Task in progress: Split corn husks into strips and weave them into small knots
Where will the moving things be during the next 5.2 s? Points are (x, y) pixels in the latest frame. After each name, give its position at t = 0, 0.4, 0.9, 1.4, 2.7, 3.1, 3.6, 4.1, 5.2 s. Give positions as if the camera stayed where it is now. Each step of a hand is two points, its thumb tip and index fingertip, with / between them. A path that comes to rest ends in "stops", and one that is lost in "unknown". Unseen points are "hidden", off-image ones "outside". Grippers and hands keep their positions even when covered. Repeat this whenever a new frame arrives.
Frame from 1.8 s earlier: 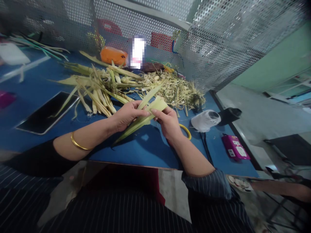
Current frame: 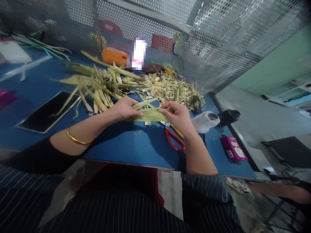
bunch of pale green corn husk strips: (142, 104) (122, 79) (136, 94) (147, 103) (136, 102) (138, 104) (126, 102) (137, 102) (139, 97)
wide green corn husk: (150, 115) (171, 94) hidden hidden hidden hidden hidden hidden hidden
narrow corn husk strip: hidden (151, 108) (151, 108) (151, 108) (151, 108) (151, 108) (154, 108) (145, 96) hidden
left hand: (144, 116)/(141, 114) (124, 78)/(127, 89) (142, 96)/(145, 94) (148, 106)/(145, 105) (153, 105)/(153, 106) (150, 100)/(147, 106) (138, 96)/(141, 99) (146, 103)/(152, 105) (153, 109)/(147, 110)
right hand: (160, 110)/(161, 111) (188, 96)/(188, 98) (151, 110)/(152, 105) (150, 112)/(151, 117) (145, 118)/(146, 121) (146, 115)/(147, 123) (164, 116)/(165, 116) (154, 110)/(156, 113) (151, 114)/(153, 120)

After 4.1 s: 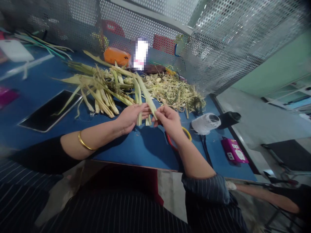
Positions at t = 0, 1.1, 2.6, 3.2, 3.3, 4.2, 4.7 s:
bunch of pale green corn husk strips: (138, 102) (141, 98) (146, 102) (148, 101) (149, 101) (148, 101) (152, 103)
tapered corn husk piece: (148, 119) (148, 119) (158, 101) (160, 99) (163, 96) (166, 111) (169, 108)
left hand: (148, 104)/(153, 106) (155, 110)/(149, 111) (157, 114)/(146, 116) (156, 113)/(149, 117) (156, 112)/(149, 117) (152, 113)/(147, 114) (153, 118)/(150, 118)
right hand: (155, 111)/(158, 114) (152, 115)/(154, 121) (153, 114)/(153, 117) (155, 115)/(153, 115) (156, 115)/(154, 116) (161, 111)/(162, 120) (160, 109)/(161, 116)

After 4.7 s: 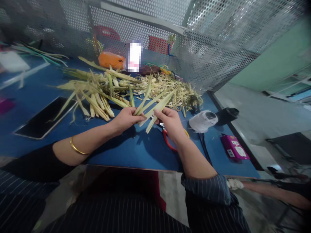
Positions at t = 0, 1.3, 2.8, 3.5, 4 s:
bunch of pale green corn husk strips: (146, 105) (137, 103) (140, 107) (136, 102) (126, 96)
left hand: (147, 119)/(145, 119) (148, 111)/(142, 114) (152, 112)/(148, 115) (148, 106)/(145, 111) (138, 97)/(138, 105)
right hand: (153, 110)/(156, 117) (159, 110)/(163, 120) (141, 118)/(148, 126) (143, 118)/(148, 126) (155, 112)/(150, 118)

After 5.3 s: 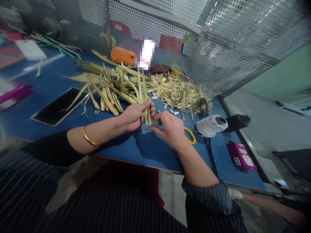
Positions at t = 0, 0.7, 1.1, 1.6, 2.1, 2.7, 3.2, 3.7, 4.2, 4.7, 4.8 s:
bunch of pale green corn husk strips: (144, 102) (147, 97) (166, 111) (170, 113) (167, 112) (164, 110) (160, 113) (165, 111) (166, 108) (142, 119) (142, 122)
left hand: (152, 100)/(153, 105) (157, 103)/(153, 111) (167, 125)/(157, 131) (167, 117)/(158, 128) (164, 113)/(155, 124) (161, 114)/(148, 122) (159, 113)/(152, 124) (177, 107)/(169, 118) (168, 109)/(168, 115) (158, 99)/(160, 101) (159, 102)/(161, 104)
right hand: (149, 126)/(156, 123) (151, 124)/(158, 119) (157, 118)/(156, 111) (170, 111)/(170, 111) (180, 105)/(180, 104) (178, 107)/(178, 106) (177, 108)/(177, 108) (175, 108)/(174, 108) (183, 104)/(180, 100) (183, 141)/(187, 139) (180, 141)/(185, 139)

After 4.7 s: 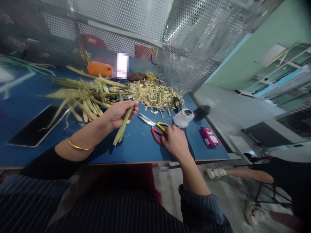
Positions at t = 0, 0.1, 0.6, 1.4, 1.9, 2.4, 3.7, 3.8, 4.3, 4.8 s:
bunch of pale green corn husk strips: (124, 123) (125, 125) (126, 127) (134, 134) (130, 133) (126, 130) (123, 130) stops
scissors with red and yellow handles: (155, 127) (155, 127) (155, 127) (155, 127) (155, 127) (155, 127) (162, 130) (161, 129) (156, 138) (156, 139)
white thread spool: (184, 117) (184, 117) (184, 117) (184, 117) (165, 116) (173, 116) stops
left hand: (135, 104)/(137, 105) (137, 106)/(138, 108) (138, 109)/(139, 111) (149, 122)/(151, 123) (142, 117)/(144, 118) (138, 114)/(140, 115) (136, 112)/(137, 114) (136, 112)/(137, 114) (133, 107)/(134, 109) (135, 109)/(136, 112)
right hand: (164, 135)/(167, 133) (162, 135)/(166, 133) (168, 116)/(167, 118) (144, 139)/(142, 139) (163, 109)/(172, 107) (174, 115)/(176, 105) (163, 122)/(159, 129) (159, 121)/(158, 127) (156, 140)/(163, 137) (173, 113)/(180, 109)

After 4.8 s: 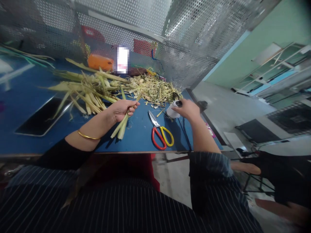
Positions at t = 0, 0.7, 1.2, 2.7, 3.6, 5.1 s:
bunch of pale green corn husk strips: (124, 121) (120, 116) (122, 118) (123, 114) (137, 107) (133, 101)
left hand: (137, 103)/(138, 105) (139, 99)/(138, 103) (137, 103)/(137, 106) (139, 101)/(140, 104) (137, 108)/(137, 111) (134, 99)/(134, 104)
right hand: (172, 107)/(179, 104) (136, 104)/(135, 101) (140, 102)/(141, 106) (149, 96)/(149, 99) (145, 102)/(143, 105) (140, 106)/(138, 109)

